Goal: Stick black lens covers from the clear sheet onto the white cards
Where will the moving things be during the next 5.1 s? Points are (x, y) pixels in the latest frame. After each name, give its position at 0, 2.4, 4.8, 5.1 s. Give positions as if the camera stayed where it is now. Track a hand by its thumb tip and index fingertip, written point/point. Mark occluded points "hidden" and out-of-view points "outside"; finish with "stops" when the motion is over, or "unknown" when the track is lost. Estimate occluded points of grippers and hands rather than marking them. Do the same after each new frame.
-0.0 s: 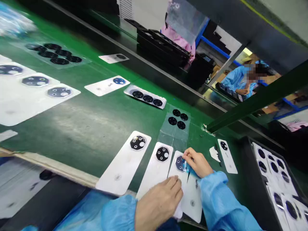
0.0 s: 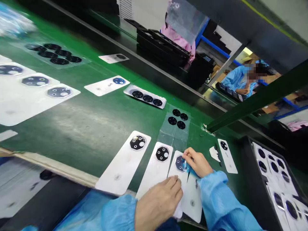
white card with camera ring: (193, 196) (193, 196) (216, 228) (188, 210)
left hand: (177, 196)/(179, 190) (198, 203)/(202, 193) outside outside
right hand: (184, 155)/(184, 158) (244, 191)/(242, 183) outside/(256, 204) (194, 205)/(189, 189)

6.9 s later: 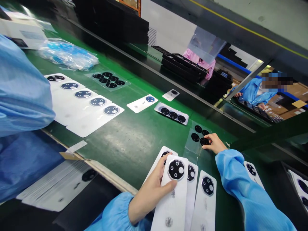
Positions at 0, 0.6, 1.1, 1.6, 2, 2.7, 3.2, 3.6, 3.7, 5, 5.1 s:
white card with camera ring: (172, 196) (171, 192) (168, 175) (165, 174) (166, 174) (167, 179) (164, 184) (166, 185) (168, 188) outside outside
round black lens cover: (204, 142) (204, 142) (205, 143) (206, 143) (206, 143) (206, 143) (206, 143) (209, 141) (213, 141) (208, 203) (207, 202)
left hand: (179, 180)/(173, 156) (176, 176)/(171, 154) (162, 163)/(153, 149) (161, 162)/(152, 148) (161, 162)/(153, 148) (165, 164)/(161, 149) (167, 167)/(167, 149) (171, 167)/(170, 150) (174, 170)/(172, 151) (203, 204)/(201, 181) (203, 204)/(200, 181)
right hand: (202, 147)/(203, 139) (203, 147)/(203, 139) (204, 146)/(205, 141) (204, 146)/(206, 140) (204, 146)/(206, 141) (204, 146)/(206, 141) (204, 146)/(206, 141) (207, 144)/(208, 138) (211, 144)/(212, 138) (208, 216)/(208, 194) (209, 214)/(208, 194)

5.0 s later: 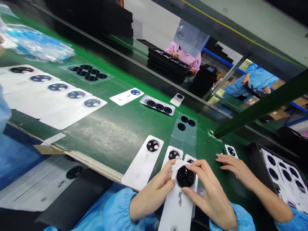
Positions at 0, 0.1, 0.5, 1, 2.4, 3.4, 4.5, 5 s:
white card with camera ring: (179, 200) (178, 200) (179, 200) (179, 201) (175, 201) (174, 200) (174, 207) (177, 212)
round black lens cover: (185, 176) (185, 176) (185, 176) (186, 176) (181, 176) (181, 175) (185, 184) (185, 187)
left hand: (180, 177)/(181, 162) (180, 177)/(181, 162) (180, 177)/(181, 162) (182, 177)/(181, 163) (177, 168)/(179, 162) (178, 167)/(179, 160) (185, 186)/(186, 168) (189, 172)/(182, 177)
right hand: (186, 187)/(185, 169) (187, 186)/(185, 169) (187, 183)/(186, 168) (187, 184)/(186, 169) (195, 191)/(192, 174) (199, 181)/(198, 168) (192, 180)/(188, 179) (192, 175)/(192, 185)

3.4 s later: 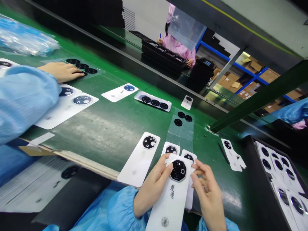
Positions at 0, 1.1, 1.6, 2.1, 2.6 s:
white card with camera ring: (171, 194) (171, 200) (174, 205) (174, 191) (174, 192)
round black lens cover: (178, 170) (182, 178) (182, 181) (182, 167) (181, 168)
left hand: (174, 162)/(175, 156) (181, 181)/(183, 163) (185, 166)/(179, 172) (183, 175)/(181, 168) (178, 165)/(175, 172)
right hand: (195, 175)/(195, 162) (189, 175)/(184, 173) (188, 169)/(189, 179) (187, 172)/(185, 166) (188, 168)/(187, 171)

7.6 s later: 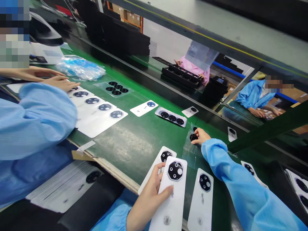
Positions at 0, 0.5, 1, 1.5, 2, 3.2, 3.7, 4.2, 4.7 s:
white card with camera ring: (171, 196) (172, 196) (173, 191) (176, 191) (179, 202) (184, 206) (185, 208) (186, 211) (186, 212)
round black lens cover: (193, 138) (195, 138) (194, 138) (194, 139) (206, 143) (218, 191) (210, 186) (195, 185) (195, 185)
left hand: (176, 183)/(170, 165) (174, 184)/(169, 161) (170, 177)/(166, 163) (172, 176)/(168, 164) (185, 188)/(183, 172) (193, 191)/(190, 180) (190, 190)/(191, 177) (189, 195)/(193, 179) (188, 195)/(193, 179)
right hand: (193, 136)/(193, 133) (193, 141)/(194, 135) (193, 142)/(194, 136) (194, 142)/(196, 139) (204, 147)/(206, 141) (220, 202)/(219, 182) (211, 196)/(212, 178) (198, 194)/(196, 177) (197, 195)/(195, 177)

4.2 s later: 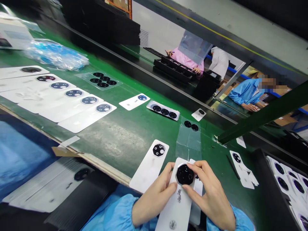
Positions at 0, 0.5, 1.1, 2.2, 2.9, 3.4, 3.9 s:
white card with camera ring: (178, 199) (177, 199) (177, 199) (173, 198) (172, 197) (173, 198) (174, 200)
left hand: (179, 184)/(184, 169) (178, 184)/(183, 169) (178, 181)/(184, 170) (177, 167)/(179, 172) (177, 167)/(178, 173) (183, 172)/(182, 174) (189, 183)/(185, 175)
right hand: (187, 183)/(186, 167) (187, 184)/(186, 167) (187, 182)/(185, 167) (193, 189)/(190, 173) (197, 185)/(192, 170) (193, 172)/(193, 178) (192, 176)/(192, 177)

